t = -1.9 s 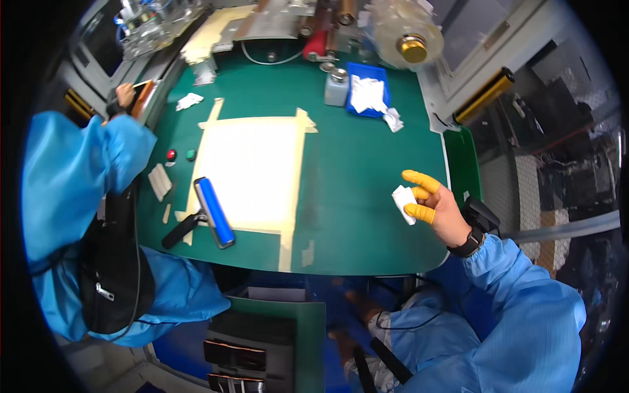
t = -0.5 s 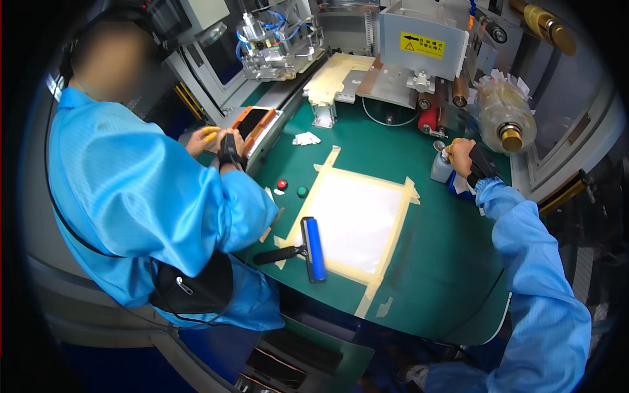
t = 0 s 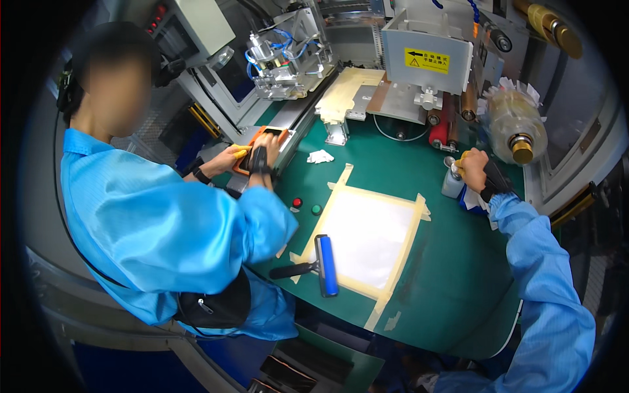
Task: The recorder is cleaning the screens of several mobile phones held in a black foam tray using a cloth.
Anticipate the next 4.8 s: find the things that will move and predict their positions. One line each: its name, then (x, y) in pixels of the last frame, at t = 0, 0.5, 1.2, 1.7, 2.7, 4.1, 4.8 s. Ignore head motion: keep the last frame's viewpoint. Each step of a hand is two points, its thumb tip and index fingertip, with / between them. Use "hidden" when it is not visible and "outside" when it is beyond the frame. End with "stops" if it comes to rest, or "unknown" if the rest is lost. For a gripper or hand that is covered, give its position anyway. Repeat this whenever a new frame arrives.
small white cleaning cloth: hidden (375, 317) (308, 361) (269, 369) (302, 378) outside (264, 369)
left hand: outside outside outside outside/(329, 390) outside/(329, 392) outside outside/(331, 391)
right hand: (461, 171)/(458, 169) (378, 319)/(374, 312) (315, 361)/(305, 357) (275, 368)/(270, 367) (308, 375)/(304, 374) outside (268, 367)/(266, 363)

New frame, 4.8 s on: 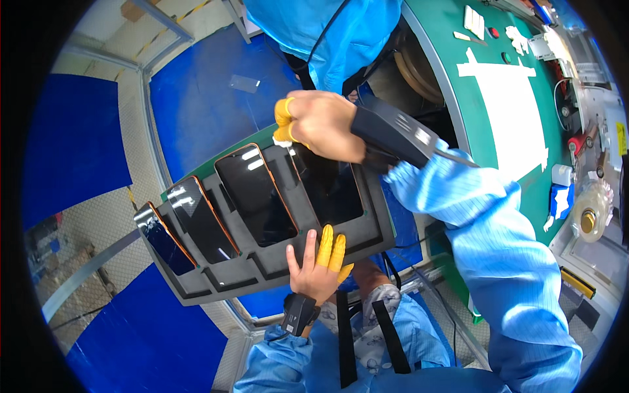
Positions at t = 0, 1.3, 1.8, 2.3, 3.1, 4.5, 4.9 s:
small white cleaning cloth: (282, 141) (233, 153) (277, 202) hidden hidden (262, 148) (187, 193)
left hand: (345, 264)/(337, 239) (308, 233)/(250, 231) (312, 231)/(250, 227) (308, 234)/(247, 233) (295, 235)/(247, 245) (310, 228)/(265, 223) (262, 245)/(203, 263)
right hand: (296, 142)/(296, 134) (248, 145)/(237, 144) (298, 217)/(282, 208) (289, 245)/(274, 235) (283, 255)/(278, 249) (278, 148)/(276, 141) (202, 188)/(189, 187)

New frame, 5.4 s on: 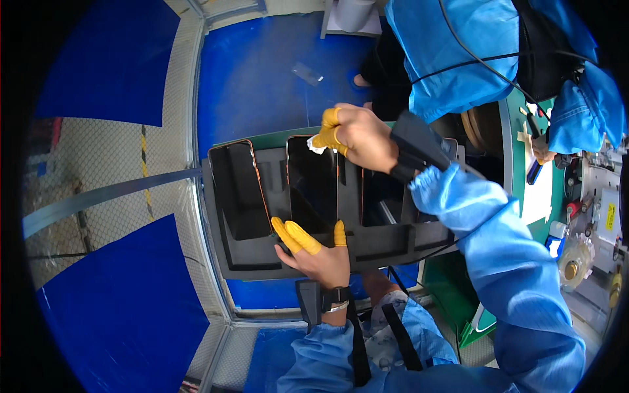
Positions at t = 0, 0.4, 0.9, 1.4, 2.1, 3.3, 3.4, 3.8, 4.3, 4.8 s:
small white cleaning cloth: (316, 145) (313, 202) (300, 144) (303, 144) (307, 144) (249, 151) (250, 150) (252, 205) (230, 210) (226, 204)
left hand: (338, 227)/(290, 220) (338, 230)/(288, 220) (343, 228)/(297, 222) (327, 230)/(288, 229) (338, 230)/(298, 225) (288, 230)/(227, 231) (288, 230)/(226, 231) (285, 238)/(234, 235) (281, 238)/(232, 238) (281, 234)/(226, 252)
right hand: (332, 150)/(327, 148) (331, 206)/(318, 195) (316, 146)/(314, 145) (318, 247)/(314, 238) (330, 144)/(324, 138) (265, 153)/(252, 150) (268, 153)/(254, 151) (277, 217)/(261, 207) (252, 223)/(240, 209) (245, 213)/(235, 203)

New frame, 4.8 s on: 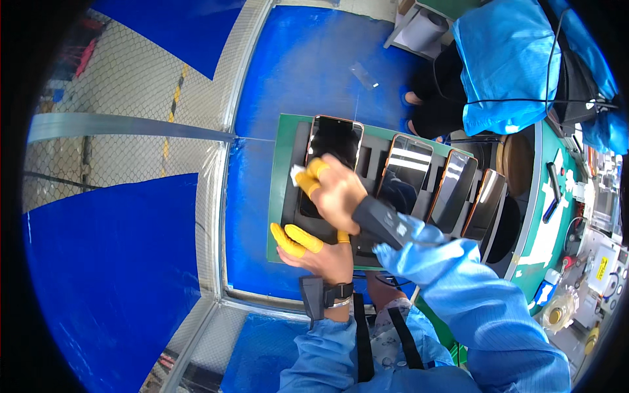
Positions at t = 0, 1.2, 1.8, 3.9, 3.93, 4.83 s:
small white cleaning cloth: (296, 174) (326, 222) (430, 226) (457, 224) (457, 225) (479, 328)
black foam tray with four phones: (418, 201) (418, 201) (412, 199) (419, 196) (420, 196) (483, 308)
left hand: (339, 219)/(284, 224) (338, 220)/(292, 206) (321, 236)/(280, 216) (242, 187)/(248, 187) (241, 187)/(247, 186) (480, 218)/(468, 205)
right hand: (313, 189)/(306, 176) (347, 219)/(334, 209) (435, 235)/(440, 215) (460, 227)/(460, 221) (458, 227)/(458, 221) (478, 331)/(481, 325)

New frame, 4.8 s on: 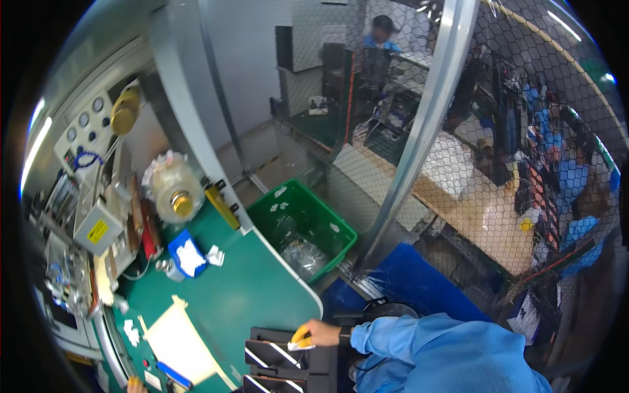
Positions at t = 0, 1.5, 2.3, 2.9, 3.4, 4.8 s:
small white cleaning cloth: (297, 346) (305, 287) outside outside outside outside
black foam tray with four phones: (285, 371) (239, 300) stops
right hand: (300, 346)/(293, 343) (311, 284)/(303, 280) outside outside outside outside

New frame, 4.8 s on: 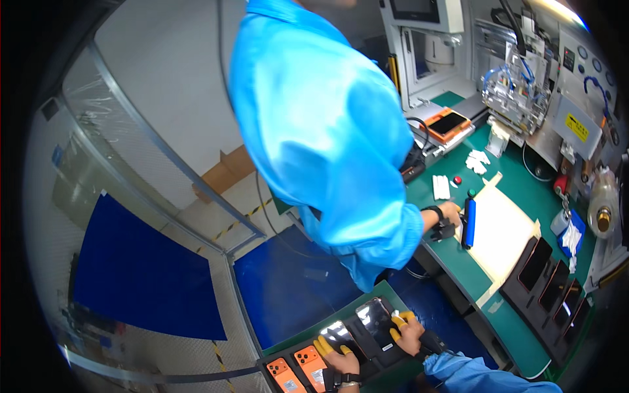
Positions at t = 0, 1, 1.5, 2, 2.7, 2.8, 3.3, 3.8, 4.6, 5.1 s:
small white cleaning cloth: (397, 316) (330, 361) (325, 363) (321, 365) (330, 347) (329, 345) (350, 343) (354, 358) (408, 372) (394, 374)
left hand: (341, 346)/(320, 337) (306, 386)/(282, 384) (316, 391)/(298, 385) outside/(287, 383) (310, 392)/(281, 378) (306, 392)/(280, 378) (279, 390)/(273, 380) (287, 382)/(265, 378) (408, 375)/(406, 371) (407, 376)/(405, 371)
right hand: (392, 331)/(393, 319) (331, 371)/(329, 353) (327, 383)/(325, 359) (323, 380)/(317, 359) (332, 364)/(326, 350) (328, 361)/(324, 347) (354, 355)/(348, 347) (359, 367)/(358, 363) (387, 296)/(388, 286) (358, 379)/(354, 376)

